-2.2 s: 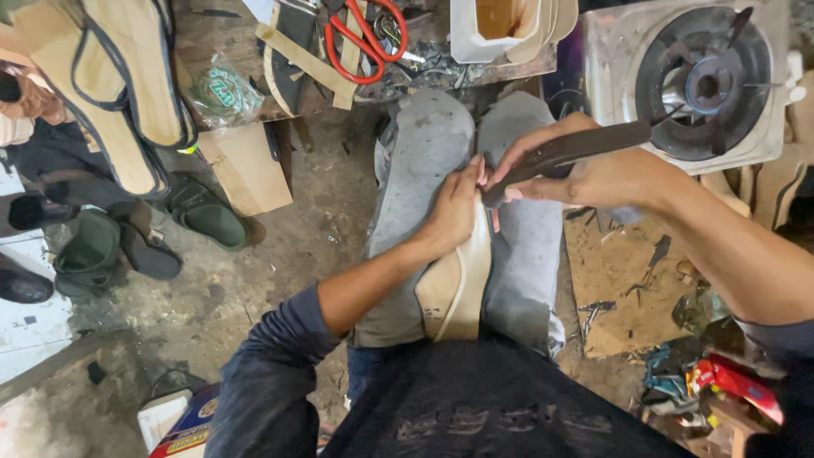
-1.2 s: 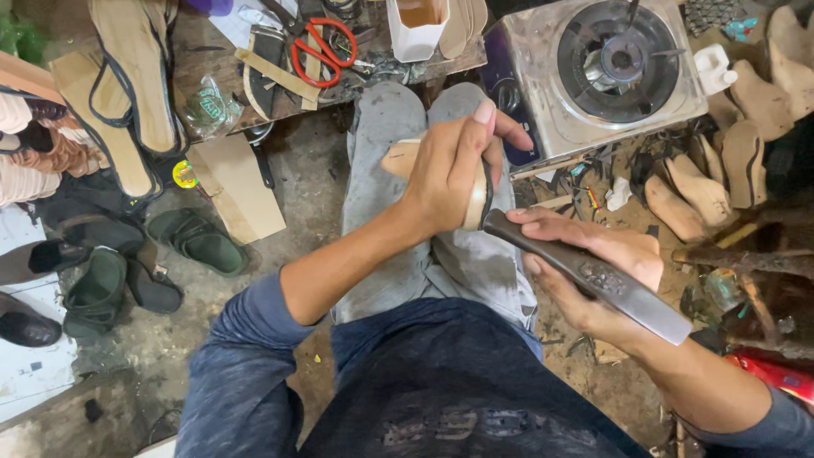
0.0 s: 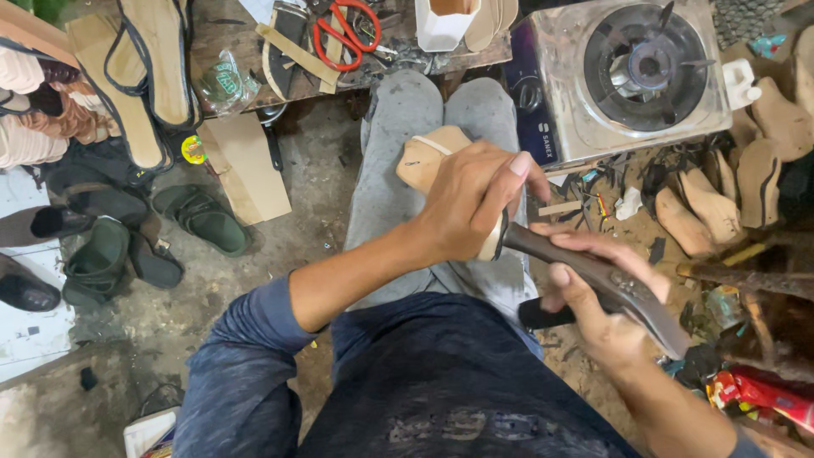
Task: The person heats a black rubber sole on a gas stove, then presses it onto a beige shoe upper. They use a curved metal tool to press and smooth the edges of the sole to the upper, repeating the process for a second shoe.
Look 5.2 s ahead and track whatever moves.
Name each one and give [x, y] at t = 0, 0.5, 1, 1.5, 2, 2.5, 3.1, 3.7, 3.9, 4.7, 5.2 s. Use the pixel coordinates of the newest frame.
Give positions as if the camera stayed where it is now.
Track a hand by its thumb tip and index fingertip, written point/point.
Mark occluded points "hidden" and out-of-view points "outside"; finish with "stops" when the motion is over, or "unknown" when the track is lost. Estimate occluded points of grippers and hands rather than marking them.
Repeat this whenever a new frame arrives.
beige shoe with black sole on a last: [448, 176] [444, 191] [452, 205] [455, 196] [451, 194] [449, 195] [447, 201] [454, 237] [441, 225] [441, 198] [440, 198]
curved metal hammer with black handle: [591, 280] [536, 284] [570, 325] [565, 301] [556, 279] [550, 266] [534, 197] [534, 227] [539, 232] [529, 181] [539, 149]
left hand: [518, 160]/[534, 200] [443, 178]/[381, 160] [463, 216]/[450, 216] [468, 217]/[451, 209] [465, 222]/[441, 207] [470, 232]/[434, 211] [473, 239]/[433, 211] [442, 226]/[430, 197] [442, 173]/[454, 158] [451, 157]/[456, 146] [456, 169]/[458, 153]
right hand: [547, 264]/[549, 240] [525, 277]/[519, 248] [543, 312]/[538, 291] [540, 293]/[538, 276] [532, 271]/[532, 257] [526, 258]/[526, 246] [505, 190]/[509, 183] [540, 210]/[516, 203] [541, 226]/[526, 215] [512, 184]/[509, 176] [512, 158]/[508, 149]

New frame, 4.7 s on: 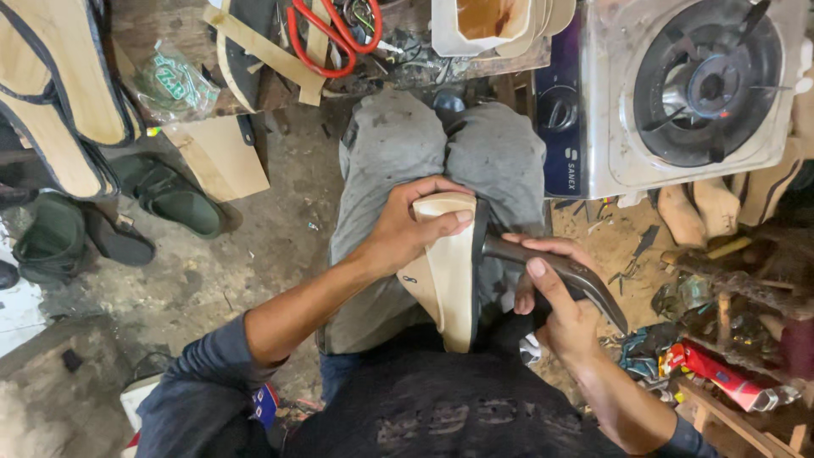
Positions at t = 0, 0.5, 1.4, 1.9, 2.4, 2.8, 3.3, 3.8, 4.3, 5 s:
beige shoe with black sole on a last: [449, 267] [448, 265] [493, 336] [497, 351] [498, 351] [488, 349] [491, 357] [535, 124] [505, 157] [393, 230]
curved metal hammer with black handle: [555, 272] [574, 243] [579, 386] [589, 395] [643, 417] [614, 353] outside stops
left hand: [465, 220]/[471, 199] [470, 231]/[473, 205] [514, 308]/[506, 310] [512, 344]/[507, 345] [510, 357]/[512, 356] [503, 330]/[498, 331] [484, 341]/[508, 294] [494, 188]/[515, 52] [456, 240]/[468, 116] [368, 263]/[410, 201]
right hand: [534, 267]/[530, 248] [538, 241]/[535, 222] [593, 343]/[576, 303] [593, 375]/[583, 336] [613, 386]/[595, 347] [568, 332]/[555, 303] [487, 362]/[528, 346] [675, 91]/[650, 58] [632, 118]/[586, 90] [505, 405]/[490, 380]

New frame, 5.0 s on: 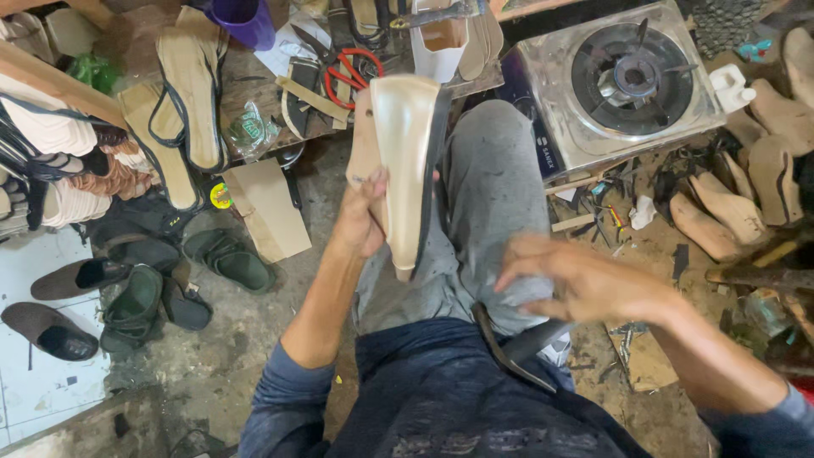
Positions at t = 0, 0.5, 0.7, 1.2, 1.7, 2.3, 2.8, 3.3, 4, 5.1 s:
beige shoe with black sole on a last: [399, 165] [449, 246] [438, 232] [445, 234] [445, 216] [463, 165] [464, 172] [455, 237] [452, 229] [458, 232]
curved metal hammer with black handle: [519, 346] [570, 290] [567, 243] [525, 192] [530, 130] [560, 196] [599, 170] [573, 281] [542, 260] [516, 192]
left hand: [382, 177]/[412, 154] [442, 236]/[452, 190] [454, 183]/[455, 175] [464, 193]/[469, 186] [459, 178]/[465, 173] [466, 153]/[468, 153] [465, 188]/[459, 183] [440, 242]/[461, 235] [459, 265]/[449, 245] [468, 266]/[457, 248]
right hand: [524, 318]/[505, 295] [538, 296]/[545, 275] [536, 248]/[525, 235] [521, 211]/[507, 199] [507, 179]/[496, 172] [570, 207]/[539, 184] [555, 226]/[538, 202] [564, 281]/[538, 276] [521, 267]/[512, 263] [509, 204]/[507, 200]

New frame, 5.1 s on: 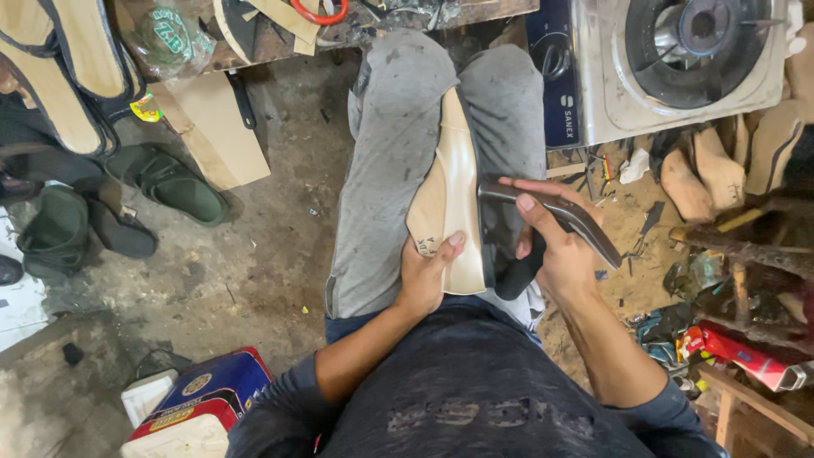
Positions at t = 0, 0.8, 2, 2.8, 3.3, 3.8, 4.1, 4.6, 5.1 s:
beige shoe with black sole on a last: [449, 197] [447, 205] [456, 88] [460, 85] [459, 78] [459, 87] [456, 85] [463, 84] [465, 84]
curved metal hammer with black handle: [547, 223] [566, 120] outside [609, 251] [487, 147] [588, 203] [630, 178] [751, 178] [750, 260]
left hand: [456, 240]/[445, 214] [455, 239]/[445, 214] [363, 54]/[367, 59] [373, 43]/[374, 48] [369, 35]/[376, 42] [343, 39]/[369, 47] [338, 40]/[368, 45] [470, 87]/[508, 28] [468, 84]/[502, 29]
right hand: [523, 200]/[519, 187] [490, 141]/[485, 125] outside [532, 199]/[529, 182] [463, 170]/[464, 152] [513, 194]/[506, 168] [562, 179]/[555, 173] [648, 189]/[626, 175] [646, 208]/[635, 177]

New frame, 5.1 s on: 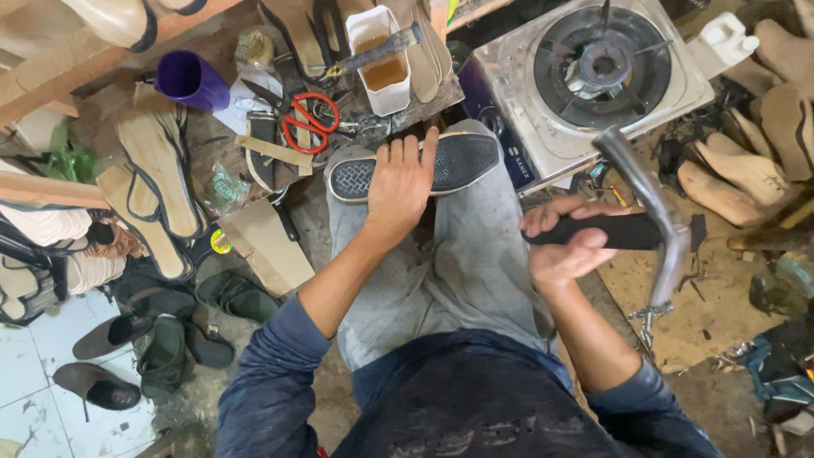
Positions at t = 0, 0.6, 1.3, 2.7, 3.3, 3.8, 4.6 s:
beige shoe with black sole on a last: [415, 167] [411, 167] [411, 174] [131, 132] [35, 17] [27, 9] [27, 9]
curved metal hammer with black handle: [636, 229] [573, 186] [522, 319] [515, 295] stops
left hand: [418, 166]/[427, 125] [417, 167]/[427, 125] [433, 190]/[441, 127] [204, 205]/[171, 194] [44, 3]/outside [334, 167]/[328, 144] [442, 255]/[446, 236]
right hand: [563, 215]/[557, 195] [536, 192]/[526, 205] [530, 290]/[531, 282] [377, 263]/[350, 220] [449, 251]/[439, 238] [479, 307]/[473, 292] [433, 243]/[459, 185]

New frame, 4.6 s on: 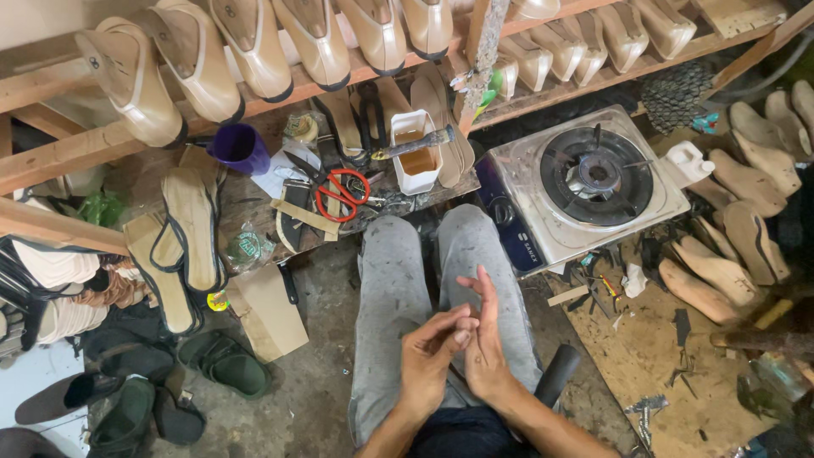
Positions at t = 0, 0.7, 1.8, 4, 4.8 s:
left hand: [464, 334]/[467, 315] [467, 325]/[468, 322] [458, 327]/[454, 329] [404, 294]/[392, 262] [404, 294]/[393, 262]
right hand: [460, 321]/[485, 269] [474, 321]/[498, 267] [463, 317]/[457, 267] [573, 23]/[577, 15] [498, 93]/[496, 57]

